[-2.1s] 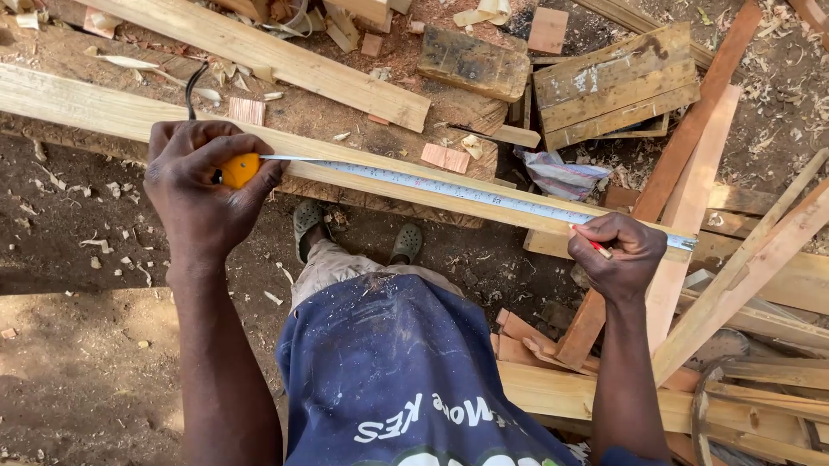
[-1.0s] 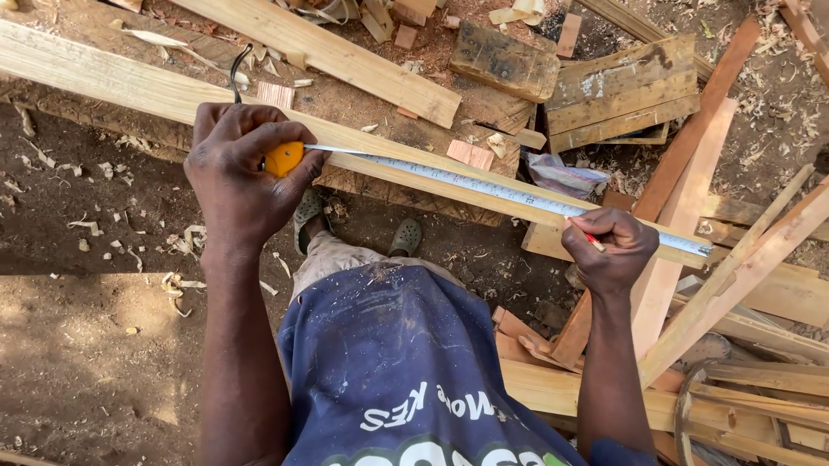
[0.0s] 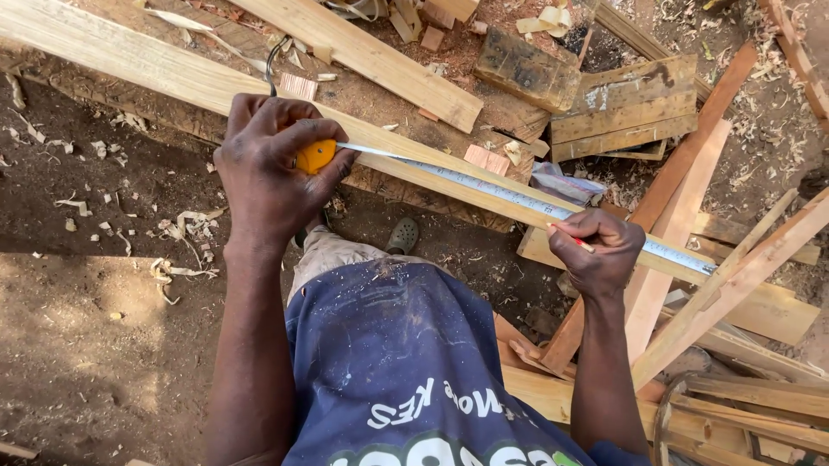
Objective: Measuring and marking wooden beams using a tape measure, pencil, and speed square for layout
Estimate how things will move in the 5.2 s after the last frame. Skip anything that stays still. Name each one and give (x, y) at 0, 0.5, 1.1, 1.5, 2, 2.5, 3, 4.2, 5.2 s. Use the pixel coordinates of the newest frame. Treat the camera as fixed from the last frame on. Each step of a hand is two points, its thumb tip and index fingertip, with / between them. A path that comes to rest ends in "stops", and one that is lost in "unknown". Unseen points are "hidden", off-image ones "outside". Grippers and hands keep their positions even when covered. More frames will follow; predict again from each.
yellow tape measure: (315, 155) (314, 156) (315, 157) (319, 153) (321, 153) (317, 152) (315, 149) (14, 32) outside
short red pencil: (578, 241) (539, 227) (540, 231) (507, 214) (506, 212) (464, 196) (466, 201) (432, 181) (336, 160)
left hand: (353, 149)/(335, 132) (356, 149)/(336, 132) (352, 149)/(335, 135) (355, 148)/(335, 132) (354, 148)/(334, 134) (339, 145)/(328, 134) (337, 147)/(326, 134) (69, 34)/(41, 4) outside
right hand: (553, 223)/(562, 232) (518, 209)/(525, 214) (517, 213)/(523, 224) (486, 194)/(491, 199) (483, 194)/(491, 202) (443, 179)/(450, 183) (442, 187)/(451, 191) (403, 166)/(414, 169) (325, 145)/(327, 158)

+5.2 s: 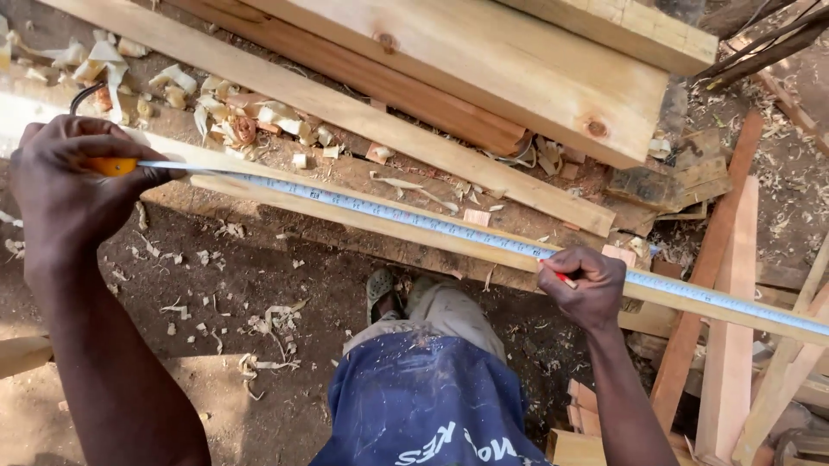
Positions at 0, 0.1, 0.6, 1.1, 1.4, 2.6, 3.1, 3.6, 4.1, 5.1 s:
short red pencil: (562, 277) (560, 277) (597, 296) (591, 293) (573, 290) (496, 257) (490, 254) (478, 248) (454, 245) (418, 231)
left hand: (177, 169)/(143, 154) (181, 170)/(141, 153) (173, 171)/(145, 165) (178, 173)/(149, 158) (185, 166)/(160, 155) (190, 164)/(157, 148) (191, 160)/(154, 151) (194, 155)/(157, 151) (189, 159)/(159, 152) (193, 166)/(162, 154)
right hand: (549, 265)/(554, 276) (546, 268)/(550, 278) (578, 281)/(585, 291) (570, 277)/(577, 285) (551, 278)/(559, 283) (479, 247)/(490, 251) (475, 243)/(485, 250) (456, 238)/(468, 245) (436, 232)/(449, 241) (398, 221)/(410, 226)

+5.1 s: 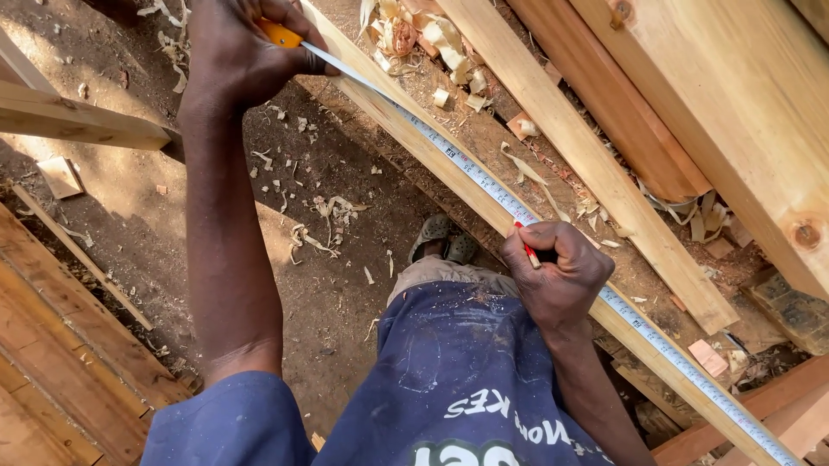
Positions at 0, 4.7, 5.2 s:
yellow tape measure: (280, 35) outside outside
short red pencil: (528, 249) (399, 163) (381, 134)
left hand: (346, 72)/(323, 48) outside outside
right hand: (514, 227)/(523, 238) (391, 138)/(392, 156) (376, 109)/(376, 129)

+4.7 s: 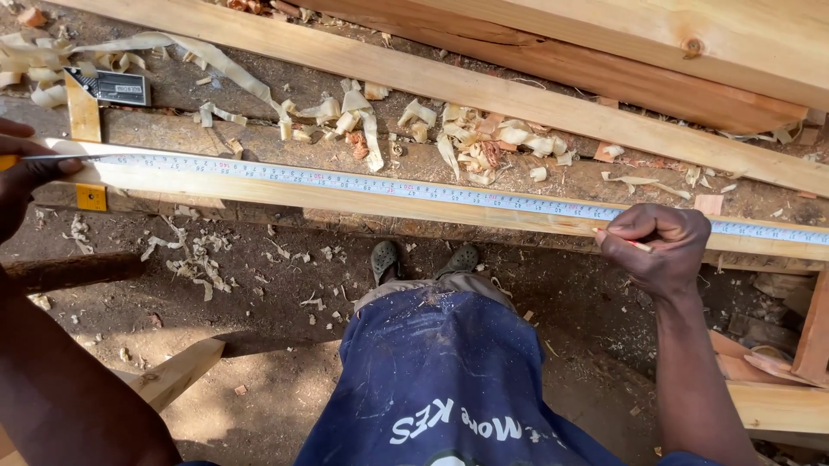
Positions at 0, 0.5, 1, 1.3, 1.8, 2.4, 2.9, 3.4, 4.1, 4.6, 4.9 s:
yellow tape measure: (6, 162) outside outside outside outside outside stops
short red pencil: (630, 242) (595, 230) (595, 229) (573, 225) (556, 220) (538, 217) (511, 214) (473, 205) (448, 201) (419, 200) (403, 199)
left hand: (64, 157)/(52, 164) (73, 150)/(49, 152) (75, 144)/(42, 143) (77, 146)/(44, 137) (75, 145)/(44, 139) (76, 143)/(41, 137) (72, 142)/(39, 137) (70, 139)/(31, 132) (71, 137)/(25, 129) (56, 139)/(21, 135) (61, 138)/(23, 134)
right hand: (602, 228)/(616, 241) (572, 216)/(586, 229) (568, 219)/(584, 232) (547, 212)/(561, 221) (532, 209)/(547, 219) (515, 204)/(530, 216) (490, 205)/(501, 216) (452, 194)/(464, 205) (428, 191)/(440, 201) (400, 192)/(412, 203) (380, 188)/(392, 199)

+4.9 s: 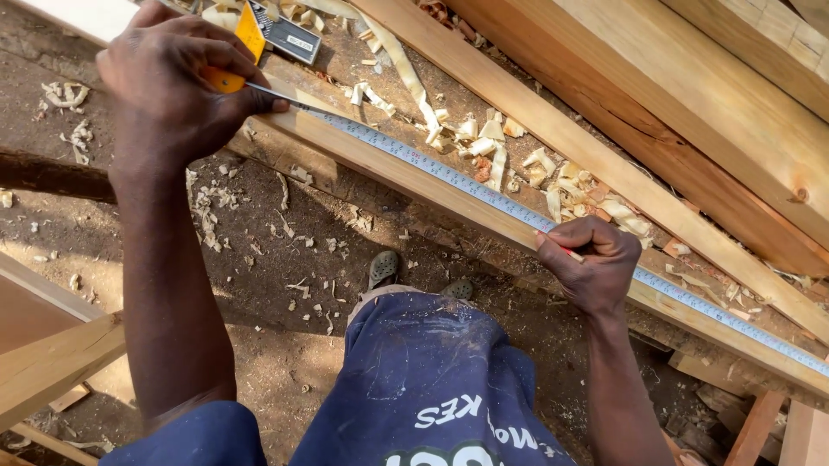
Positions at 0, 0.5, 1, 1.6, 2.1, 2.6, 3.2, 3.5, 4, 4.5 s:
short red pencil: (565, 250) (535, 234) (510, 222) (493, 220) (482, 211) (464, 204) (497, 225) (498, 229) (454, 201) (463, 204)
right hand: (543, 233)/(552, 247) (518, 221)/(523, 230) (490, 204)/(497, 218) (477, 204)/(480, 215) (461, 195)/(469, 202) (453, 193)/(460, 202) (484, 211)/(488, 222) (485, 213)/(489, 224) (446, 187)/(448, 198) (446, 191)/(452, 202)

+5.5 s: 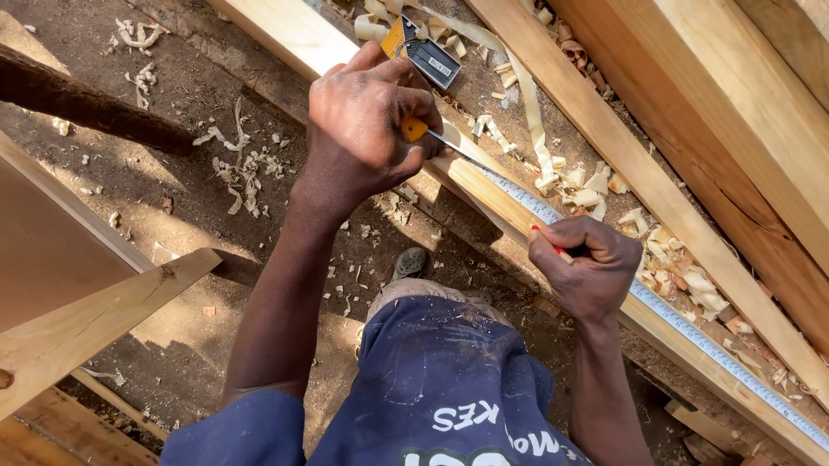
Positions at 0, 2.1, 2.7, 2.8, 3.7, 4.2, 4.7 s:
yellow tape measure: (412, 128) outside outside outside outside outside outside
short red pencil: (556, 247) (547, 217) outside outside outside outside outside
left hand: (434, 142)/(432, 132) outside outside outside outside outside outside
right hand: (535, 231)/(542, 235) (523, 195)/(527, 212) outside outside outside outside outside

